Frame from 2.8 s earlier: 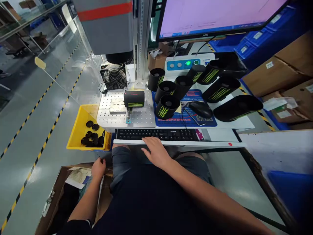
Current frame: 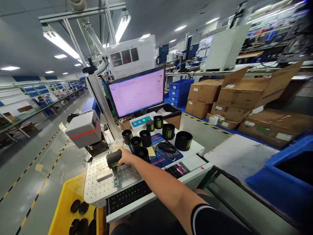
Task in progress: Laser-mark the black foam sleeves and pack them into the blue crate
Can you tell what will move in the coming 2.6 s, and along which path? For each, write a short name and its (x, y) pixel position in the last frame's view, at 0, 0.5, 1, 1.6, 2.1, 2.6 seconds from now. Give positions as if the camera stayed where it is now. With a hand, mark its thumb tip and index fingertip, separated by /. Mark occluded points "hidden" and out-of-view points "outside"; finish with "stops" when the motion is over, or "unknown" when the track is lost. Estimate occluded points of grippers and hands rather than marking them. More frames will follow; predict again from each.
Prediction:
black foam sleeve with green stripes: (114, 159) (114, 157) (115, 160) (116, 165) (118, 165) (119, 165)
right hand: (116, 156)/(117, 151) (117, 165)/(116, 150) (116, 160)/(117, 156) (121, 171)/(117, 162) (122, 172)/(119, 160) (122, 172)/(120, 159)

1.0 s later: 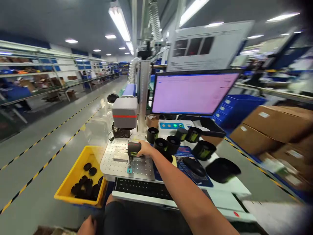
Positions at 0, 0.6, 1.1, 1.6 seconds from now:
right hand: (136, 148)/(137, 145) (137, 160)/(136, 150) stops

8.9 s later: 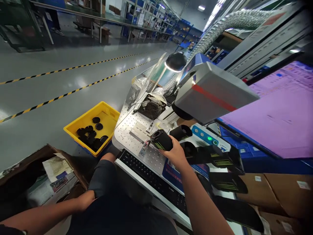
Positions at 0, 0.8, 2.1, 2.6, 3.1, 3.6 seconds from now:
right hand: (161, 149)/(167, 136) (158, 146)/(162, 132) (158, 146)/(160, 130) (159, 145)/(160, 129) (157, 146)/(163, 127) (157, 185)/(154, 178)

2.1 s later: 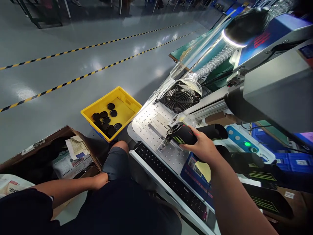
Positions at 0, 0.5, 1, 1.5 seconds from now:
black foam sleeve with green stripes: (183, 134) (183, 134) (183, 134) (190, 134)
right hand: (181, 143)/(186, 125) (182, 142)/(186, 123) (179, 143)/(191, 122) (176, 185)/(173, 177)

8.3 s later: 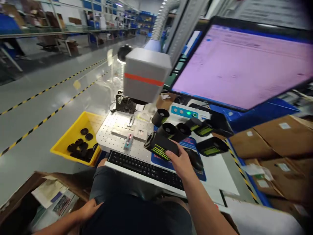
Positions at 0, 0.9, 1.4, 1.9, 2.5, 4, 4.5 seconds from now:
black foam sleeve with green stripes: (163, 146) (138, 131) (139, 131) (138, 130) (139, 130) hidden (140, 130)
right hand: (166, 150)/(167, 141) (139, 134)/(145, 125) stops

